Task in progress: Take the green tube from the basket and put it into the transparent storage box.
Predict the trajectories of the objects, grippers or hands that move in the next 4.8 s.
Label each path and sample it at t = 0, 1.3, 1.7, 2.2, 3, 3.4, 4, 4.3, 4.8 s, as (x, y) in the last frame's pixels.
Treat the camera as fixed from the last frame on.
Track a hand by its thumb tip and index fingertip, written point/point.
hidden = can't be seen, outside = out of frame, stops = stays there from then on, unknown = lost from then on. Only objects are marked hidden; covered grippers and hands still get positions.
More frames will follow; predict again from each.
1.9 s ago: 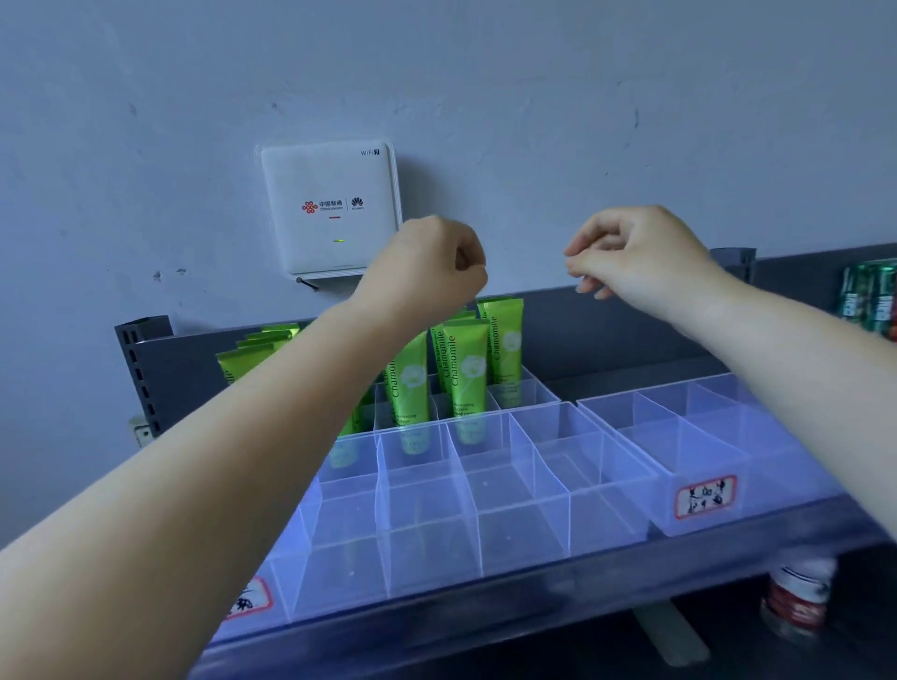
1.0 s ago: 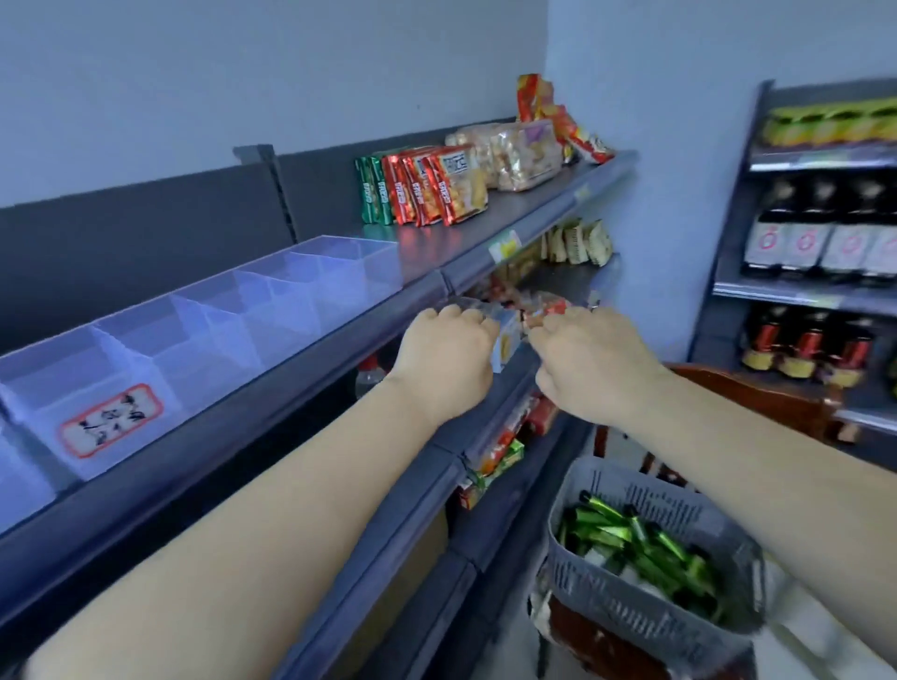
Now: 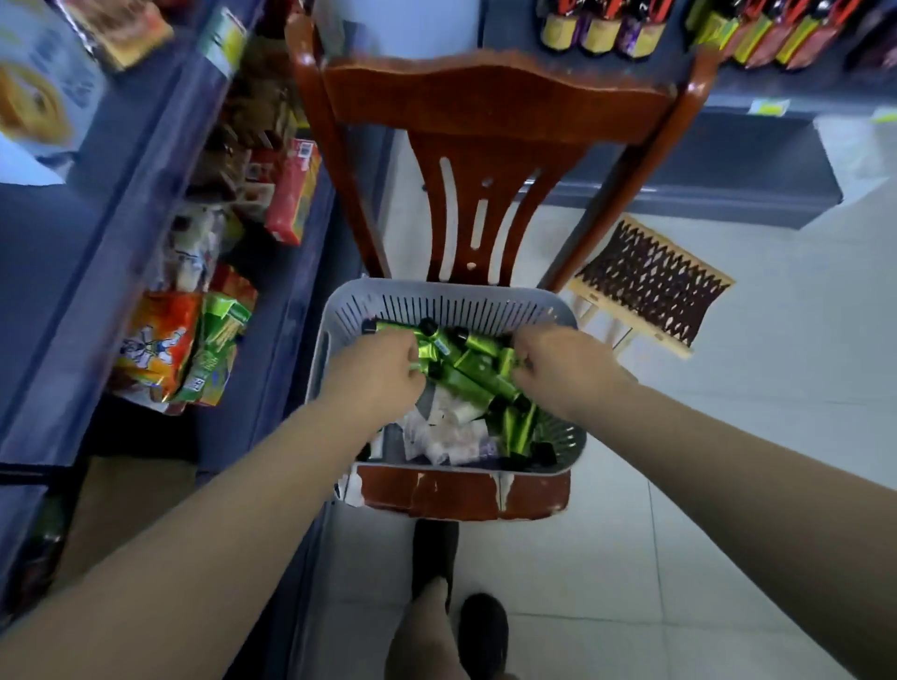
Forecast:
green tube with black cap: (462, 386) (459, 403) (467, 353) hidden hidden hidden hidden hidden hidden
green tube with black cap: (489, 377) (481, 401) (503, 354) hidden hidden hidden hidden hidden hidden
left hand: (416, 365)/(413, 357) (466, 395)/(463, 391) (478, 347)/(457, 325) unknown
right hand: (515, 354)/(521, 354) (476, 389)/(480, 379) (483, 345)/(483, 336) unknown

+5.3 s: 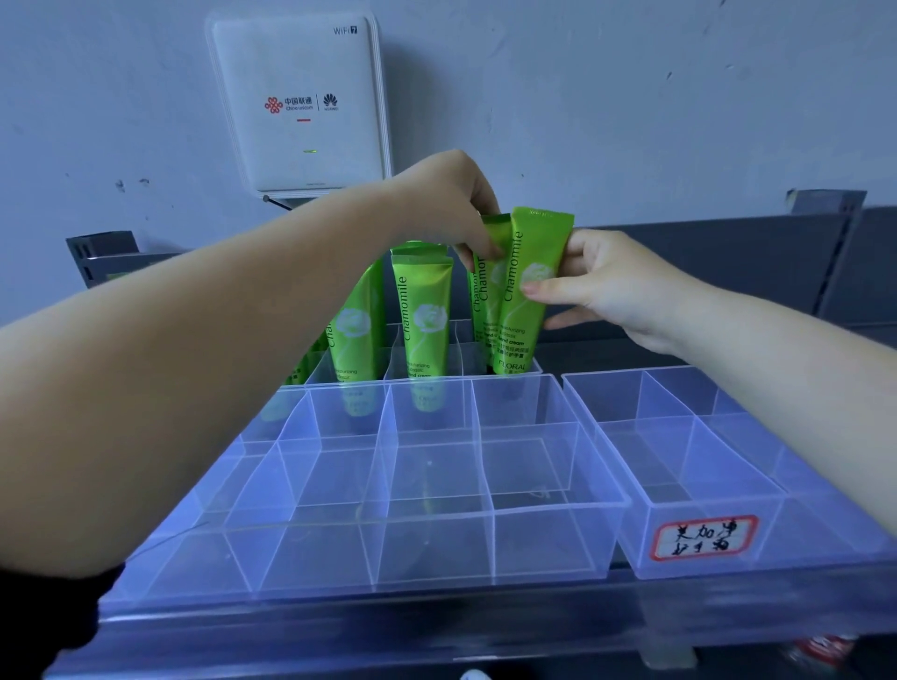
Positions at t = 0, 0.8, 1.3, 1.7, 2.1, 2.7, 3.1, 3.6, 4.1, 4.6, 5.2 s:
green tube with black cap: (489, 290) (479, 313) (492, 244) (492, 244) (464, 294) hidden hidden hidden hidden hidden hidden
green tube with black cap: (530, 297) (504, 335) (498, 332) (495, 334) (497, 323) stops
left hand: (493, 255)/(495, 253) (471, 267)/(493, 272) (487, 257)/(492, 269) (495, 241)/(492, 249) (445, 115)/(466, 122) (760, 371)/(776, 359) outside unknown
right hand: (517, 289)/(510, 265) (496, 320)/(488, 292) (488, 320)/(484, 297) (483, 325)/(489, 296) (567, 183)/(568, 184) outside unknown

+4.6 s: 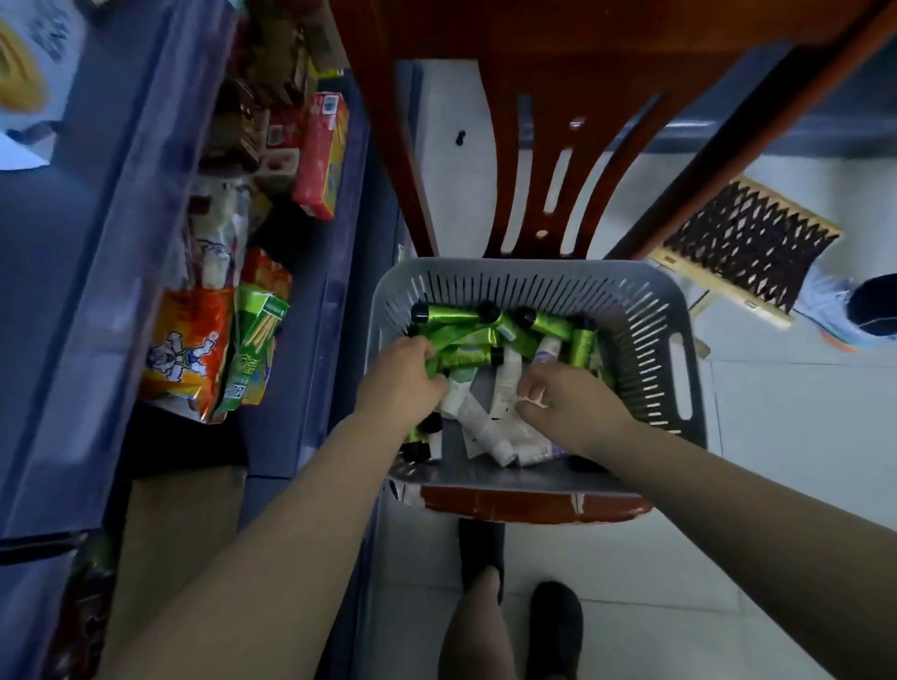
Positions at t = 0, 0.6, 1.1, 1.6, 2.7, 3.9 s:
green tube with black cap: hidden (473, 338) (474, 340) (519, 329) hidden hidden
left hand: (440, 373)/(434, 350) (432, 344)/(430, 341) (438, 359)/(425, 351) (452, 352)/(428, 327) unknown
right hand: (519, 397)/(518, 393) (483, 366)/(482, 342) (492, 369)/(483, 352) (547, 347)/(531, 363) unknown

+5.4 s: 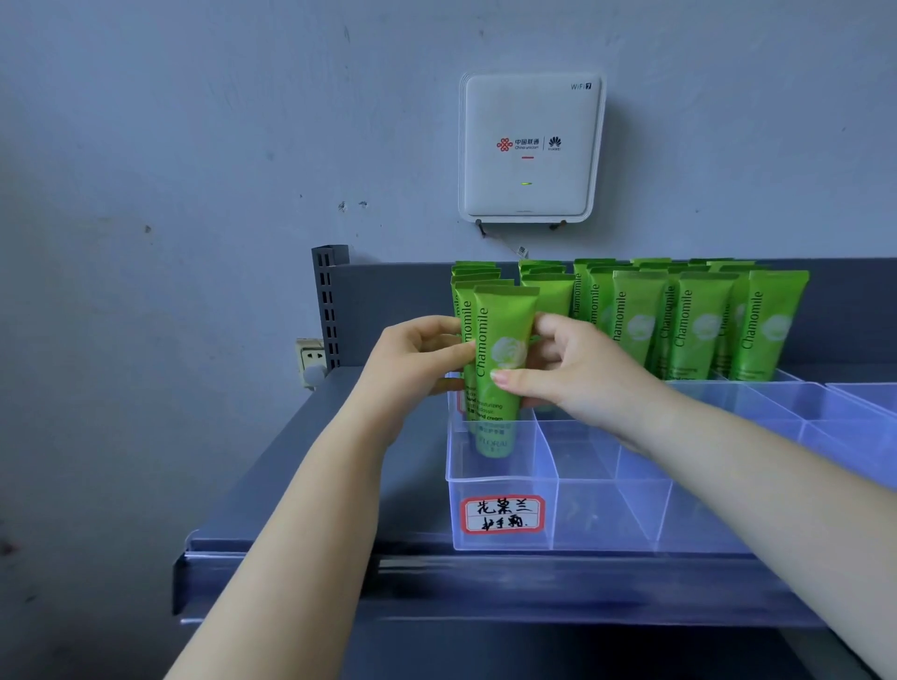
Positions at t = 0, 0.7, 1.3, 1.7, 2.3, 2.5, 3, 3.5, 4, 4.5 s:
green tube with black cap: (469, 358) (464, 351) (482, 284) hidden hidden hidden hidden hidden hidden hidden
left hand: (475, 344)/(485, 333) (461, 318)/(475, 326) (422, 288)/(435, 293) (660, 217)/(665, 209) outside outside unknown
right hand: (486, 376)/(482, 342) (481, 385)/(494, 363) (478, 378)/(501, 358) (724, 274)/(730, 268) outside unknown

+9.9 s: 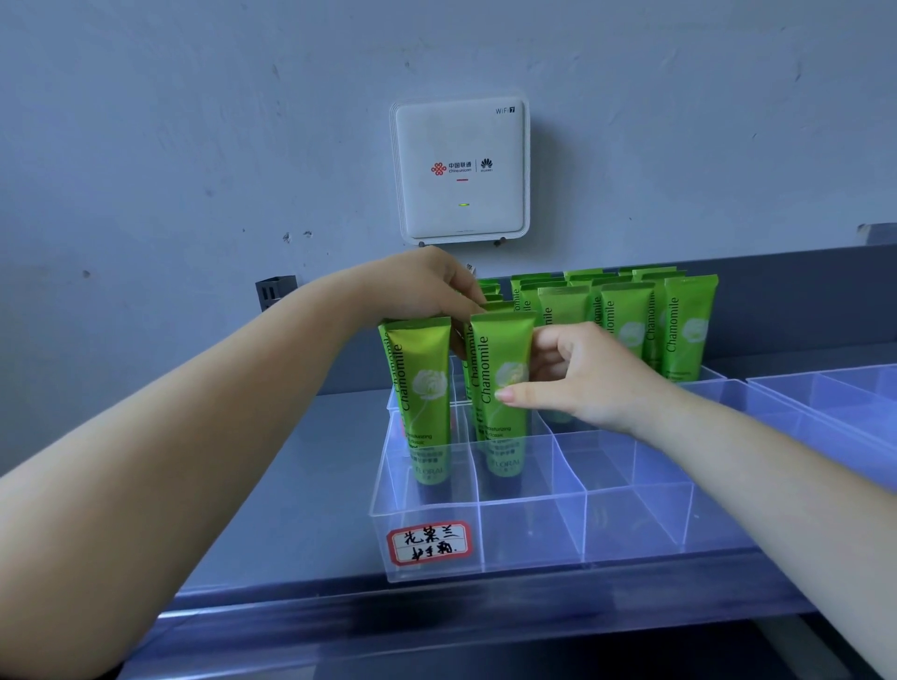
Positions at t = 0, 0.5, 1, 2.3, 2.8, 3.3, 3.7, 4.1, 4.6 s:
green tube with black cap: (503, 397) (513, 372) (513, 372) hidden hidden hidden hidden hidden hidden
left hand: (481, 317)/(486, 321) (483, 269)/(483, 277) (836, 250)/(807, 254) outside outside outside unknown
right hand: (492, 400)/(490, 371) (508, 369)/(515, 345) outside unknown

